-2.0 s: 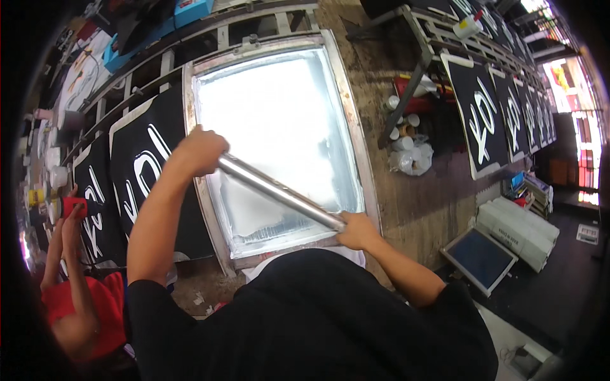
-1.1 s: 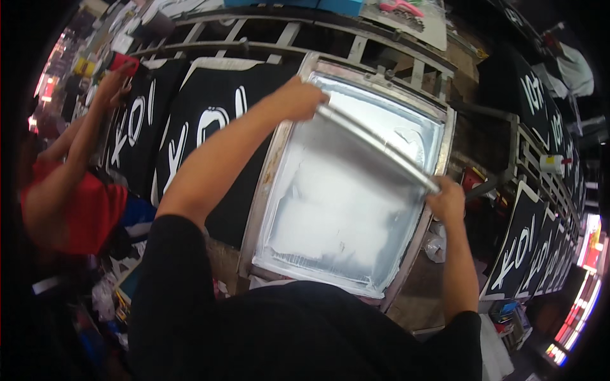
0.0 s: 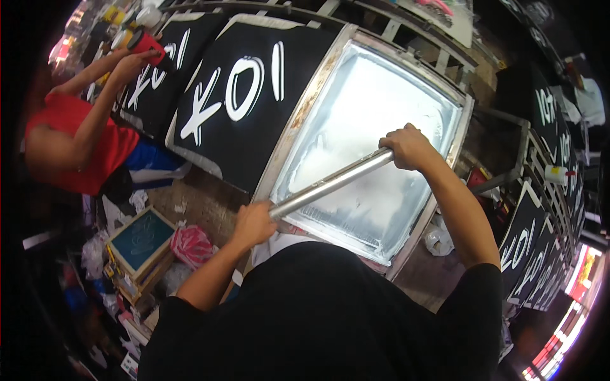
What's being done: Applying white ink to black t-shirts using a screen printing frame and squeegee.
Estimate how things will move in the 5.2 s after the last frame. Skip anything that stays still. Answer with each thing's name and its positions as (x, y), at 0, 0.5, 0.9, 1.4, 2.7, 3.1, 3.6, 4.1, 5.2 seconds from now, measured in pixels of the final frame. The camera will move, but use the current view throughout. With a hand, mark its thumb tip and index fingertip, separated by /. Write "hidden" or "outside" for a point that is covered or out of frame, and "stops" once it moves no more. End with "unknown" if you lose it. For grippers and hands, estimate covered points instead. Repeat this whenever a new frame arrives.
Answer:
metal squeegee: (332, 183) (420, 115) (384, 130) (404, 77) (404, 81) (360, 174) (390, 119) (386, 119) (406, 81)
left hand: (274, 221)/(272, 208) (353, 94)/(362, 88) (316, 114)/(322, 107) (342, 48)/(350, 43) (342, 52)/(349, 48) (294, 141)/(303, 136) (319, 85)/(330, 81) (318, 88)/(329, 80) (340, 54)/(346, 50)
right hand: (400, 150)/(387, 148) (477, 151)/(473, 140) (446, 154)/(442, 143) (457, 111)/(455, 99) (455, 116)/(453, 105) (413, 208)/(413, 197) (444, 159)/(442, 144) (443, 156)/(441, 144) (457, 119)/(454, 108)

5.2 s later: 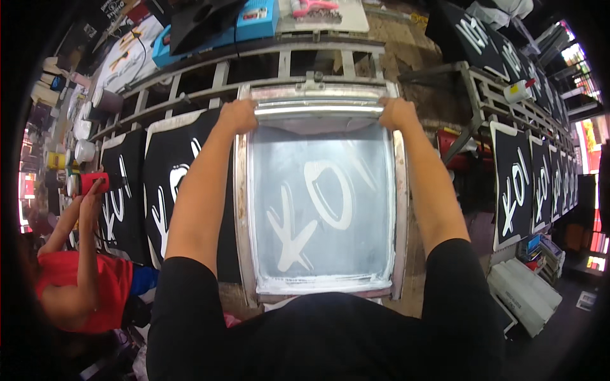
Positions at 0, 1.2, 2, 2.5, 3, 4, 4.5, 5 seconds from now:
metal squeegee: (319, 109) (315, 110) (323, 291) (324, 266) (321, 267) (318, 103) (317, 117) (321, 285)
left hand: (248, 120)/(252, 111) (246, 119)/(253, 104) (256, 294)/(262, 281) (259, 259)/(260, 249) (260, 255)/(261, 248) (248, 110)/(250, 93) (246, 124)/(257, 111) (255, 284)/(261, 275)
right hand: (388, 115)/(381, 104) (383, 114)/(377, 100) (390, 285)/(385, 274) (384, 262)/(384, 239) (375, 262)/(381, 242) (376, 116)/(380, 95) (383, 120)/(374, 107) (387, 277)/(381, 271)

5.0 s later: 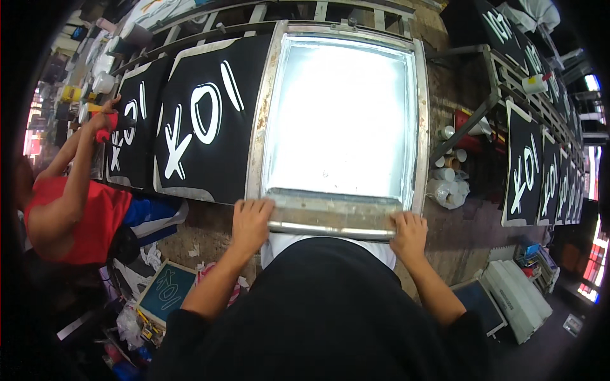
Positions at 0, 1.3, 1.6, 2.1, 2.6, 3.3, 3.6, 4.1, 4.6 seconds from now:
metal squeegee: (333, 215) (419, 146) (485, 186) (528, 211) (534, 182) (532, 170) (532, 167) (529, 137) (521, 142)
screen printing frame: (340, 124) (345, 140) (433, 164) (501, 189) (513, 173) (510, 168) stops
left hand: (262, 208)/(271, 196) (235, 211)/(243, 213) (314, 215)/(314, 216) (433, 208)/(423, 211) (468, 217)/(457, 217) (473, 213)/(466, 213) (474, 209)/(464, 203) (511, 125)/(510, 117) (503, 132)/(501, 125)
right hand: (400, 220)/(396, 211) (416, 198)/(413, 193) (473, 236)/(474, 226) (516, 242)/(514, 238) (532, 210)/(528, 207) (530, 202)/(527, 197) (534, 201)/(532, 195) (540, 150)/(541, 143) (538, 155)/(534, 148)

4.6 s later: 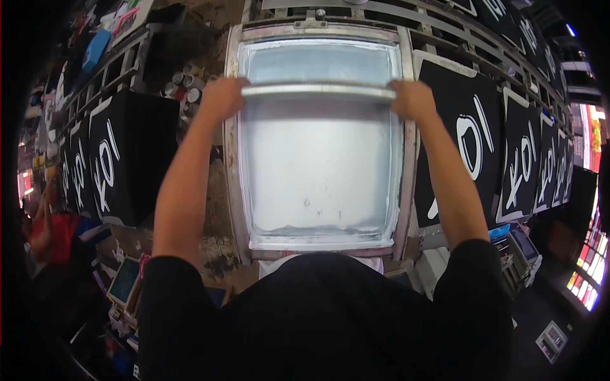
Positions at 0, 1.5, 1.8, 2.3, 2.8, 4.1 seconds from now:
metal squeegee: (317, 92) (321, 237) (324, 78) (328, 159) (319, 122) (313, 48)
left hand: (237, 100)/(246, 88) (245, 232)/(252, 219) (236, 88)/(247, 73) (245, 161)/(254, 145) (233, 127)/(242, 115) (235, 55)/(243, 44)
right hand: (399, 104)/(392, 91) (392, 231)/(385, 218) (404, 93)/(396, 76) (405, 171)/(401, 155) (402, 133)/(395, 117) (395, 55)/(387, 40)

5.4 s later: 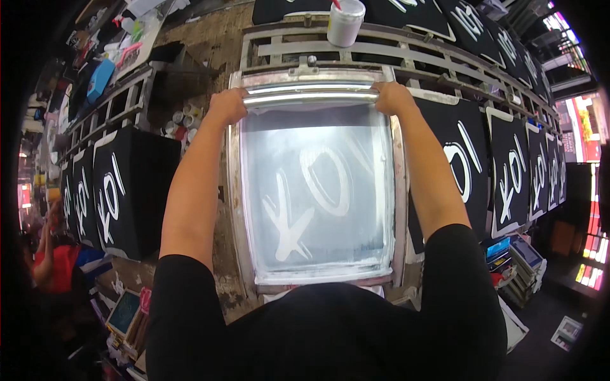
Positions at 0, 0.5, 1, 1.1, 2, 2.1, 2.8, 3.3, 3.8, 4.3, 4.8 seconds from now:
metal squeegee: (311, 96) (321, 271) (313, 92) (308, 95) (310, 100) (309, 96) (307, 86) (307, 138) (319, 270) (306, 88) (316, 214)
left hand: (239, 109)/(246, 101) (252, 274)/(258, 259) (239, 96)/(247, 85) (239, 102)/(246, 89) (231, 111)/(238, 100) (236, 102)/(242, 91) (239, 96)/(245, 80) (237, 148)/(246, 132) (253, 275)/(258, 260) (238, 96)/(244, 85) (246, 224)/(252, 207)
right hand: (382, 103)/(374, 91) (387, 264)/(381, 252) (382, 90)/(376, 77) (383, 94)/(377, 85) (388, 103)/(382, 94) (383, 96)/(375, 84) (375, 83)/(365, 67) (382, 139)/(372, 124) (386, 259)/(379, 248) (372, 88)/(365, 75) (387, 213)/(381, 198)

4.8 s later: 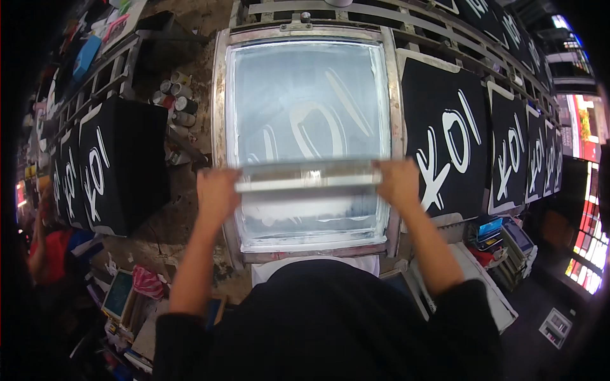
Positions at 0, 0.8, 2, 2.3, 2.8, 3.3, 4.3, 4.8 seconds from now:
metal squeegee: (308, 177) (307, 50) (311, 232) (312, 233) (384, 150) (431, 160) (485, 143) (474, 144)
screen printing frame: (308, 143) (308, 143) (308, 143) (308, 143) (320, 156) (373, 161) (438, 151) (449, 153)
left hand: (233, 188)/(240, 170) (233, 59)/(240, 47) (242, 239)/(248, 223) (237, 249)/(230, 230) (215, 223)/(228, 227) (269, 249)/(273, 246) (368, 220)/(373, 220) (398, 211)/(381, 199)
right hand: (385, 180)/(379, 164) (381, 54)/(371, 42) (381, 231)/(375, 220) (385, 241)/(384, 227) (396, 202)/(399, 193) (437, 209)/(433, 199) (486, 183)/(483, 173) (486, 191)/(489, 174)

